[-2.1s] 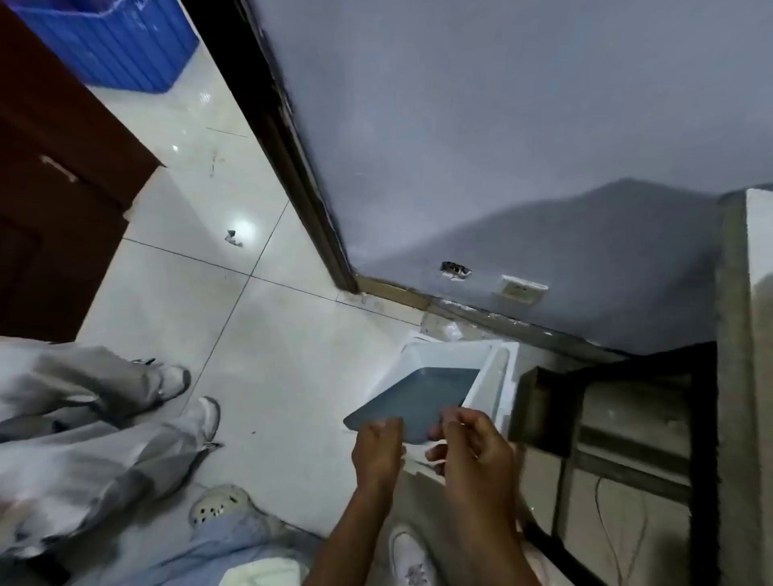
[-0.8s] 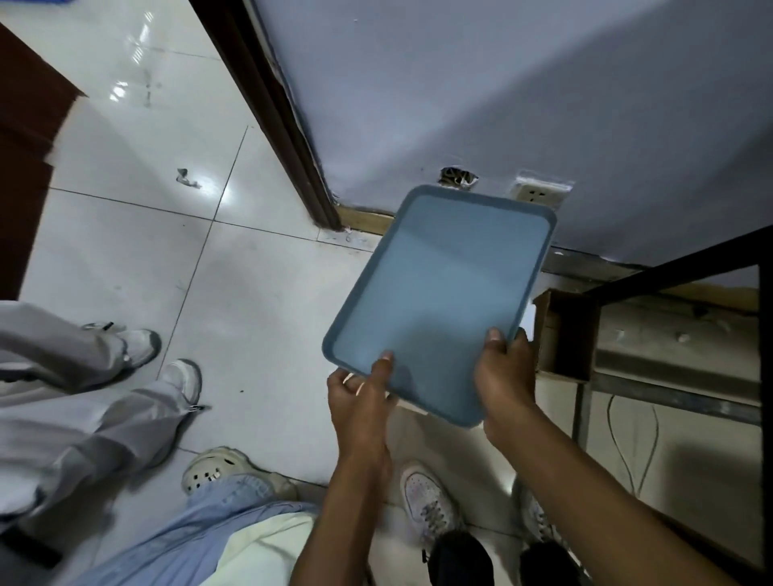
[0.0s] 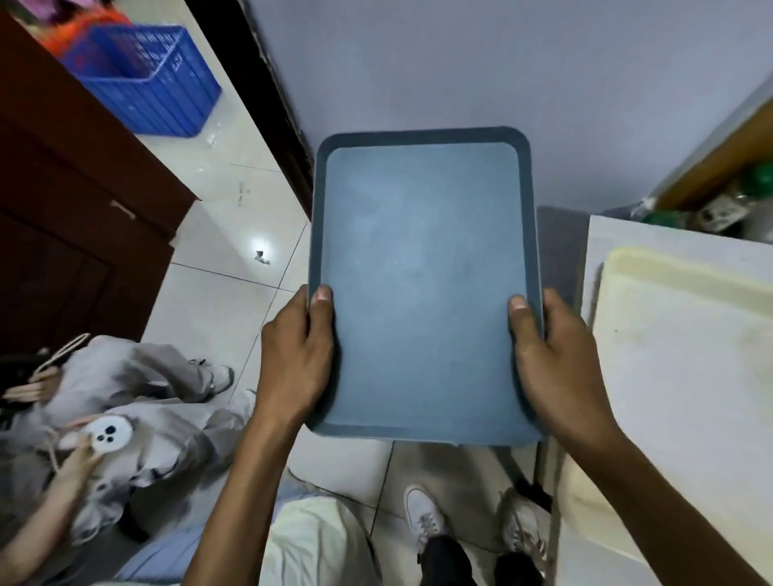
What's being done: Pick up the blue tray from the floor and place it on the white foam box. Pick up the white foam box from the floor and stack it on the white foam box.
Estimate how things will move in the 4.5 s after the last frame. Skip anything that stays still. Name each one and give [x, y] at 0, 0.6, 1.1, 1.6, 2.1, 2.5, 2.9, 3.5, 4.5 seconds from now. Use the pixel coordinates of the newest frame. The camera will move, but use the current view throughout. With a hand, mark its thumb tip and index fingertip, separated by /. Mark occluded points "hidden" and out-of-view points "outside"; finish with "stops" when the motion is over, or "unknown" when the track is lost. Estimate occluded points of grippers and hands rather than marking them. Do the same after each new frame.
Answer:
blue tray: [423, 285] outside [729, 418] [694, 431] [678, 423] [689, 405] stops
cream tray: [688, 405] [688, 405] [688, 405] [688, 405] [732, 413] [702, 389] [674, 384] stops
white box with front tab: [427, 336] [427, 336] [427, 336] [427, 336] [427, 336] [427, 336] [427, 336] [427, 336] [425, 376]
left hand: [319, 286]/[323, 318] [704, 314]/[677, 339] [640, 371]/[624, 376] [622, 384]/[609, 370] [618, 377]/[595, 347] [636, 361]/[611, 331] [572, 348]/[563, 338] [387, 355]/[389, 353] [380, 378]/[374, 381]
right hand: [516, 294]/[504, 295] outside outside outside outside outside outside [441, 345]/[450, 336] [456, 364]/[471, 364]

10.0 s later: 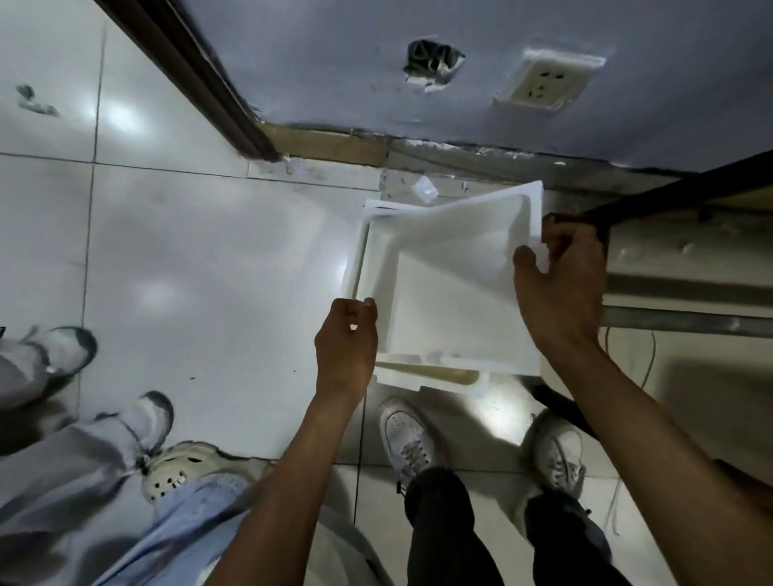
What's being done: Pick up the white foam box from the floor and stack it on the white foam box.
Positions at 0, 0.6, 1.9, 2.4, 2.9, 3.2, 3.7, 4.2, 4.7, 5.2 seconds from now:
white box with front tab: [453, 284] [452, 288] [372, 364] hidden hidden hidden hidden hidden hidden hidden
left hand: [367, 299]/[373, 314] [374, 333]/[356, 332] unknown
right hand: [524, 246]/[549, 232] [523, 280]/[539, 268] unknown

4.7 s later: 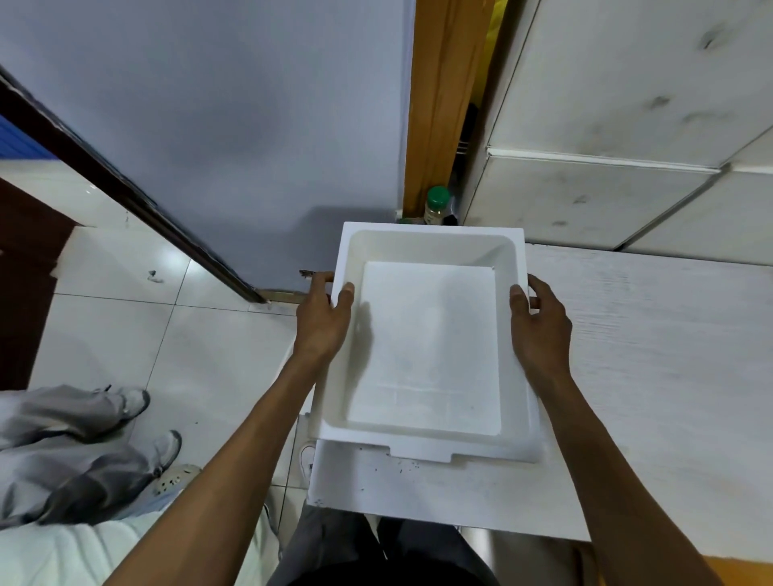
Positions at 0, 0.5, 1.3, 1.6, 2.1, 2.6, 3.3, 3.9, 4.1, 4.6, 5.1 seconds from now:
white box with front tab: [430, 341] [424, 338] [447, 330] stops
white box with front tab: hidden hidden [318, 371] [318, 371] [318, 371] [318, 371] [317, 372] [299, 375] [283, 374] [235, 363] [183, 321]
left hand: [348, 281]/[340, 275] [343, 277]/[339, 261] [309, 264]/[297, 254] [224, 281]/[223, 280] [202, 301]/[205, 301] [267, 340]/[267, 338] [287, 363]/[282, 357] [259, 355]/[263, 372] [239, 354]/[245, 369] [172, 340]/[183, 357] [71, 298]/[110, 310]
right hand: [523, 285]/[526, 271] [514, 286]/[524, 274] [438, 262]/[466, 236] [295, 246]/[321, 220] [247, 284]/[266, 272] [309, 335]/[321, 329] [341, 369]/[358, 358] [336, 360]/[336, 374] [327, 354]/[322, 374] [291, 326]/[286, 353] [258, 260]/[261, 299]

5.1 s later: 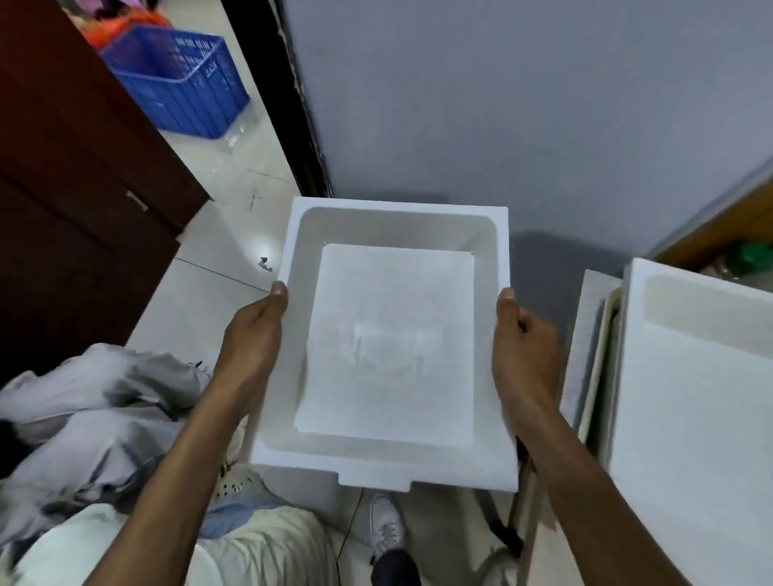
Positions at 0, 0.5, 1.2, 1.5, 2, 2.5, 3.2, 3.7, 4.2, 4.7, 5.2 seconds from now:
white box with front tab: [389, 342] [520, 302] [728, 408] [701, 418] [668, 430] [648, 435] [622, 437] [642, 438] [721, 452] stops
left hand: [275, 280]/[299, 303] [397, 153]/[416, 241] [736, 281]/[677, 310] [714, 307]/[678, 322] [675, 331]/[640, 358] [655, 361]/[633, 380] [640, 363]/[626, 333] [635, 360]/[611, 329] [422, 320]/[430, 310] [359, 324]/[364, 317] [359, 359]/[363, 353]
right hand: [512, 289]/[493, 339] outside outside outside outside outside outside outside [693, 316]/[699, 297] [472, 322]/[477, 315] [448, 367]/[453, 365]

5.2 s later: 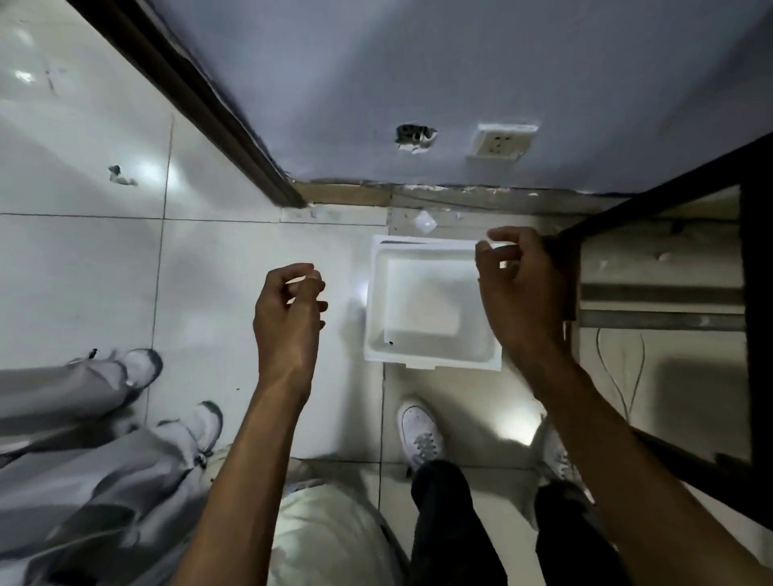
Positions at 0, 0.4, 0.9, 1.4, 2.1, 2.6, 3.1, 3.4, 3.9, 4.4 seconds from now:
white box with front tab: [432, 303] [432, 303] [438, 303] [440, 305] [399, 313] [346, 331] [326, 244] [343, 303] hidden hidden
left hand: [311, 283]/[316, 268] [354, 310]/[355, 302] [374, 319]/[362, 309] [374, 327]/[364, 318] [310, 310]/[310, 335] [216, 289]/[201, 330] outside/[8, 333] unknown
right hand: [483, 239]/[488, 232] [465, 286]/[472, 279] [489, 307]/[503, 291] [492, 299]/[512, 287] [480, 298]/[503, 293] [413, 257]/[446, 254] [519, 59]/[518, 161] unknown

